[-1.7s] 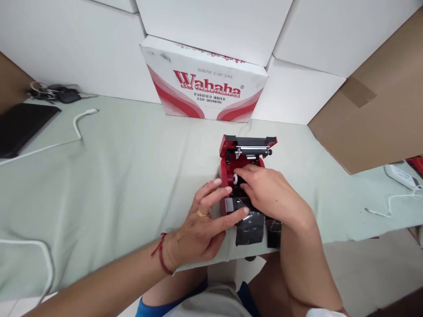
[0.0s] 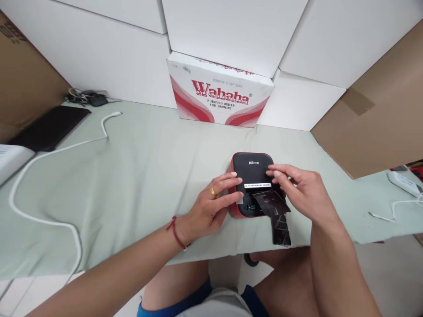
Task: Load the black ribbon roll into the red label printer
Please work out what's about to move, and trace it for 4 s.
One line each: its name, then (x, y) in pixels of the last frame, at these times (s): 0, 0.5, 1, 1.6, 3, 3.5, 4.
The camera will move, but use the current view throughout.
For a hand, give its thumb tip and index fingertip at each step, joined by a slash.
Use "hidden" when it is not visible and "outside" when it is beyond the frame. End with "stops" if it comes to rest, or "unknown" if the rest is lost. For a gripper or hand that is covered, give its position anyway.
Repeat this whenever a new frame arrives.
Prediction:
black ribbon roll: (281, 232) (281, 232) (281, 232) (281, 232) (281, 232) (293, 224) (307, 216)
black ribbon roll: (269, 203) (269, 203) (269, 203) (268, 201) (299, 183) (286, 202) (310, 194)
left hand: (224, 200)/(244, 198) (234, 199)/(236, 166) (238, 199)/(227, 152) (239, 197)/(230, 157) (238, 194)/(230, 154) (238, 193)/(233, 154) (237, 189)/(233, 155)
right hand: (275, 171)/(266, 167) (270, 181)/(267, 158) (268, 191)/(269, 159) (274, 209)/(264, 199) (294, 189)/(282, 180) (276, 194)/(265, 191) (311, 218)/(301, 199)

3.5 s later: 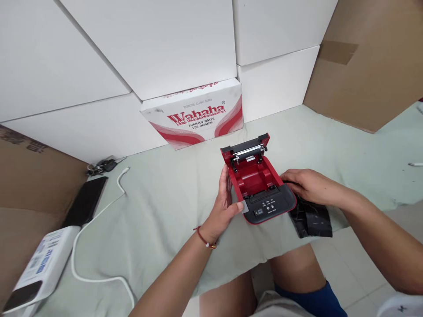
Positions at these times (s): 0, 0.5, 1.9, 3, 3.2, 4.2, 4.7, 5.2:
black ribbon roll: (315, 213) (324, 199) (262, 196) (263, 203) (264, 203) (257, 184) (276, 172) (318, 157)
black ribbon roll: (299, 191) (316, 177) stops
left hand: (243, 202)/(227, 165) (241, 198)/(227, 166) (243, 216)/(235, 187) (235, 205)/(246, 206) (237, 203)/(244, 208) (234, 204)/(243, 201) (232, 202)/(240, 199) (230, 200)/(235, 202)
right hand: (287, 185)/(276, 185) (330, 201)/(313, 182) (289, 176)/(270, 185) (287, 238)/(272, 222) (288, 230)/(271, 220) (265, 180)/(260, 184) (283, 176)/(271, 166) (313, 160)/(313, 157)

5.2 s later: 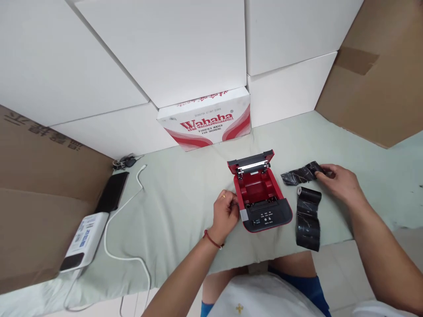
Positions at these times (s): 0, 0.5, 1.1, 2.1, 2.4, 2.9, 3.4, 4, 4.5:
red and black label printer: (260, 195) (260, 195) (260, 195) (260, 195) (251, 197) (254, 194) (257, 193) (258, 194) (257, 191)
black ribbon roll: (309, 196) (312, 196) (271, 185) (260, 192) (257, 197) (272, 217) stops
left hand: (232, 205)/(236, 208) (236, 202)/(236, 204) (227, 205)/(234, 198) (264, 233)/(275, 223) (268, 236)/(279, 230) (241, 216)/(238, 195) (246, 212)/(234, 185) (249, 210)/(227, 175) (250, 208)/(235, 174)
right hand: (316, 172)/(317, 169) (306, 197)/(303, 187) (269, 190)/(260, 182) (264, 182)/(257, 185) (263, 163)/(257, 145) (277, 203)/(263, 196) (276, 202)/(263, 196) (296, 227)/(283, 229) (281, 191)/(272, 183)

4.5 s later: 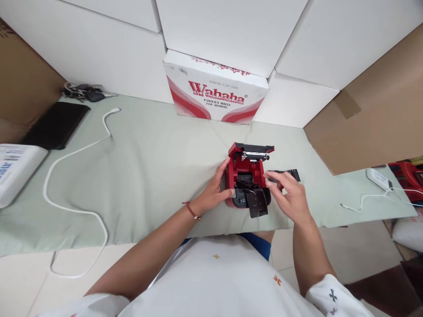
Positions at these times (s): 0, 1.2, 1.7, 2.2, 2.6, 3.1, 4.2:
black ribbon roll: (293, 175) (293, 175) (293, 175) (293, 175) (293, 177) hidden (248, 184)
black ribbon roll: (245, 180) (248, 181) (255, 175) (283, 194) (273, 195) stops
right hand: (268, 183)/(261, 175) (251, 183)/(243, 175) (254, 175)/(250, 167) (278, 193)/(275, 187) (293, 176)/(297, 173) unknown

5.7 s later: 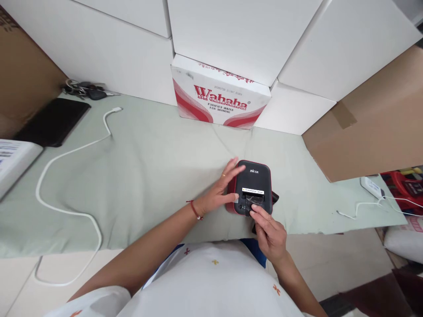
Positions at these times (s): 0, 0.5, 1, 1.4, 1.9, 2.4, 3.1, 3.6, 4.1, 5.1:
black ribbon roll: (253, 202) (247, 186) (244, 189) (296, 205) (274, 243) stops
black ribbon roll: (274, 198) (274, 198) (274, 198) (274, 198) (275, 205) (256, 187) (256, 211) (256, 211) (256, 211) (251, 184)
left hand: (241, 197)/(246, 171) (240, 197)/(235, 159) (240, 197)/(237, 159) (241, 196)/(240, 159) (241, 195)/(239, 159) (241, 196)/(240, 159) (241, 196)/(239, 158) (234, 190)/(247, 179) (239, 199)/(242, 171) (242, 196)/(239, 162)
right hand: (258, 222)/(251, 212) (267, 196)/(260, 192) (256, 188)/(250, 181) (300, 203)/(297, 196) (273, 207)/(265, 199) (258, 189)/(248, 179) (278, 168)/(276, 153) (267, 196)/(255, 191) (264, 205)/(255, 196) (252, 185)/(247, 180)

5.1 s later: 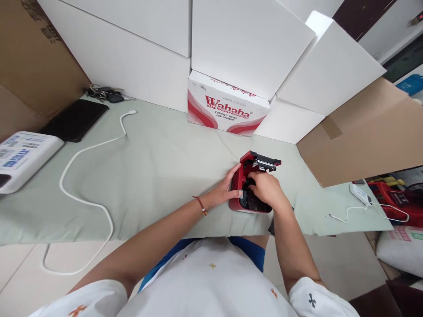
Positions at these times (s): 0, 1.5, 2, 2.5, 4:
black ribbon roll: (272, 227) (282, 206) (255, 181) (253, 188) (252, 203)
black ribbon roll: (252, 183) (264, 228) stops
left hand: (244, 193)/(241, 164) (243, 192)/(242, 164) (246, 211)/(257, 192) (254, 214)/(263, 214) (228, 191)/(248, 193)
right hand: (253, 185)/(248, 181) (283, 211)/(273, 200) (253, 182)/(246, 176) (272, 166)/(266, 158) (268, 218)/(256, 209)

